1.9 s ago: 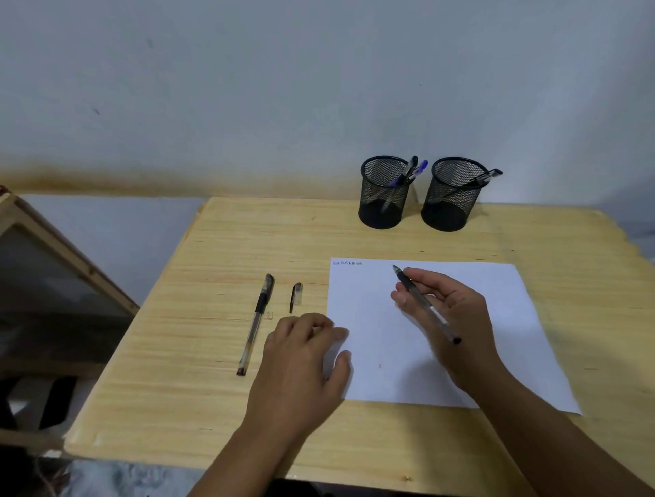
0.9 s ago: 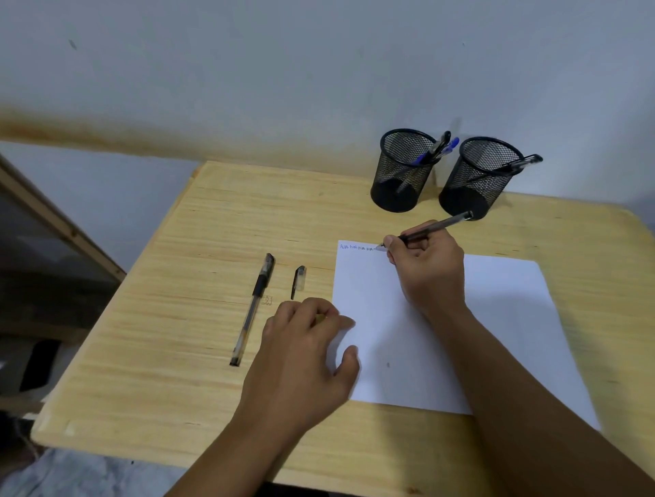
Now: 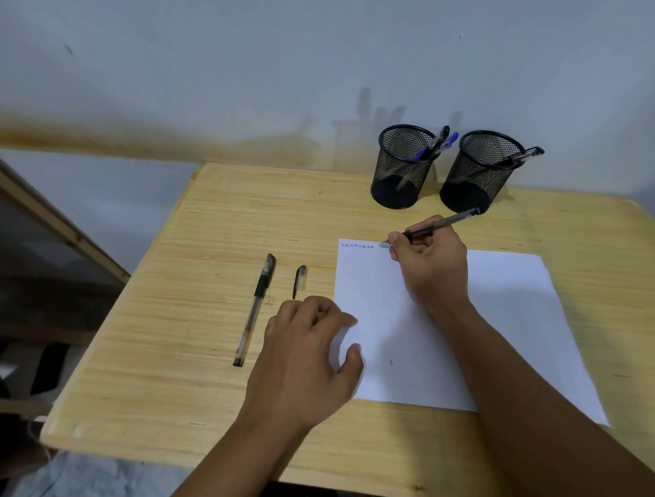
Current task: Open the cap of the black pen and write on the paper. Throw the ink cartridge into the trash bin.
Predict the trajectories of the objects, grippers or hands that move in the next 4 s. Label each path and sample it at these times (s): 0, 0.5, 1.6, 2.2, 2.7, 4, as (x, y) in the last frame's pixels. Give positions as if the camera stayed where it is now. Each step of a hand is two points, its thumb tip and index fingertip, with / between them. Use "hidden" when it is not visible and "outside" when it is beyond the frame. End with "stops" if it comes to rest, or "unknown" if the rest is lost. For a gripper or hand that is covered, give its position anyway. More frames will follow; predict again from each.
black gel pen with clear barrel: (433, 226) (479, 222) (601, 279) (603, 316) (644, 359) outside
clear pen cap with black clip: (300, 280) (300, 280) (317, 270) (438, 291) (531, 334) outside
left hand: (355, 346)/(353, 321) (354, 346)/(353, 318) (320, 270)/(320, 238) (438, 288)/(424, 282) (532, 334)/(516, 325) outside
right hand: (394, 231)/(403, 237) (433, 223)/(441, 225) (535, 272)/(540, 274) (528, 310)/(543, 305) (558, 348)/(578, 335) outside

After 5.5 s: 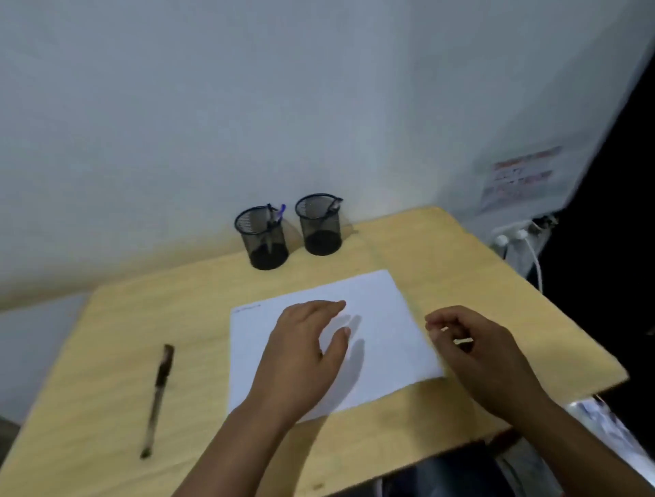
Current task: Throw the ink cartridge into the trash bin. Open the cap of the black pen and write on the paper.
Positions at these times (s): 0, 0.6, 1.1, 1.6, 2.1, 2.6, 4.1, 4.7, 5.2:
black gel pen with clear barrel: (158, 401) (158, 401) (161, 393) (217, 354) (244, 348) (274, 327) (306, 291) (292, 280) (291, 281)
clear pen cap with black clip: (167, 357) (167, 357) (173, 360) (181, 364) (205, 356) (191, 347) (186, 350) stops
left hand: (345, 326)/(346, 299) (135, 376)/(166, 344) (139, 373)/(153, 365) (174, 362)/(185, 353) (197, 349)/(213, 343) (188, 348)/(193, 339) (236, 392)/(237, 362) (239, 395)/(238, 366) (241, 396)/(238, 365)
right hand: (433, 334)/(425, 329) (155, 402)/(140, 404) (159, 400)/(152, 398) (187, 362)/(186, 356) (208, 353)/(216, 357) (262, 334)/(250, 330) (282, 298)/(277, 294) (265, 292)/(271, 294) (263, 292)/(271, 296)

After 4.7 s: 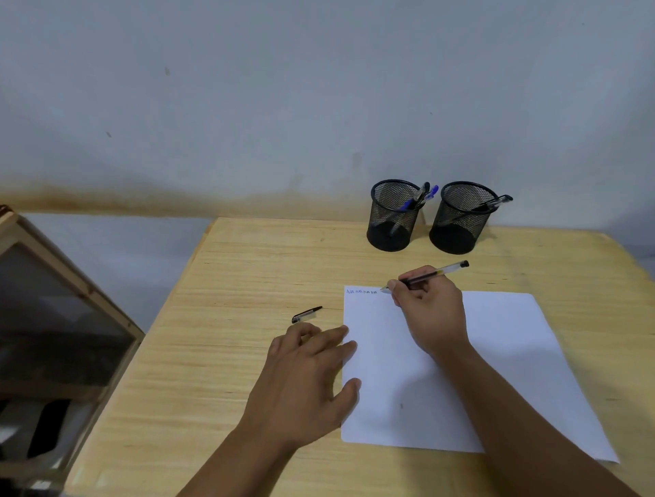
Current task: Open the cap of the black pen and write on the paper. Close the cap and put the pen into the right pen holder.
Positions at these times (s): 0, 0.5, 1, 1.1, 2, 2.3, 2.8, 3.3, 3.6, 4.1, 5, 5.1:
black gel pen with clear barrel: (427, 276) (425, 276) (423, 277) (424, 277) (426, 275) (426, 276) (427, 275) (439, 274) (448, 272) (502, 309) (527, 376) (522, 384)
clear pen cap with black clip: (306, 315) (306, 315) (306, 315) (306, 315) (306, 315) (306, 315) (306, 315) (306, 315) (306, 315) (306, 315) (411, 397) (420, 404)
left hand: (355, 382)/(353, 348) (357, 383)/(353, 348) (357, 382)/(353, 347) (358, 382)/(354, 347) (357, 381)/(353, 347) (358, 382)/(354, 348) (358, 382)/(354, 347) (357, 381)/(355, 346) (358, 382)/(354, 344) (334, 348)/(335, 318) (420, 409)/(422, 388) (430, 417)/(430, 394)
right hand: (393, 279)/(398, 283) (391, 278)/(396, 284) (390, 278)/(396, 284) (391, 280)/(397, 285) (392, 279)/(399, 285) (393, 280)/(400, 285) (394, 281)/(402, 285) (402, 277)/(409, 285) (411, 274)/(416, 280) (454, 311)/(456, 313) (462, 384)/(469, 391) (460, 392)/(466, 398)

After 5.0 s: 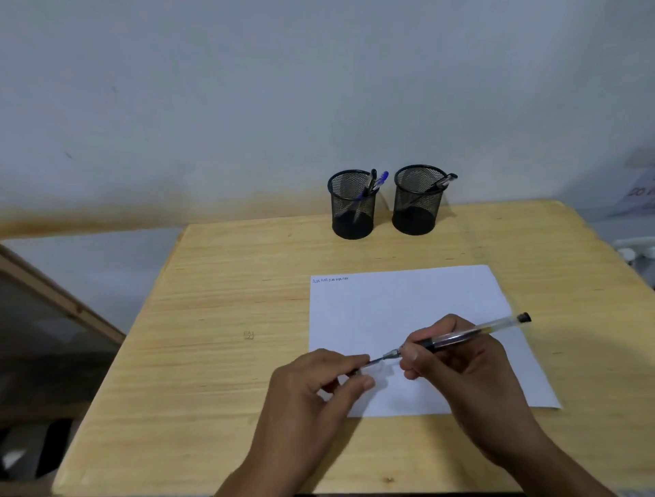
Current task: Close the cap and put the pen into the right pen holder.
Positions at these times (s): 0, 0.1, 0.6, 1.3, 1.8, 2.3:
black gel pen with clear barrel: (457, 336) (453, 344) (458, 351) (443, 375) (439, 338) (464, 237)
clear pen cap with black clip: (360, 369) (366, 373) (368, 378) (374, 391) (391, 364) (488, 284)
left hand: (369, 378)/(370, 359) (374, 383)/(376, 363) (373, 390)/(375, 368) (376, 401)/(378, 381) (407, 377)/(397, 362) (413, 284)/(410, 265)
right hand: (403, 351)/(408, 356) (401, 358)/(405, 362) (409, 367)/(412, 363) (394, 396)/(397, 389) (402, 359)/(410, 351) (471, 257)/(470, 249)

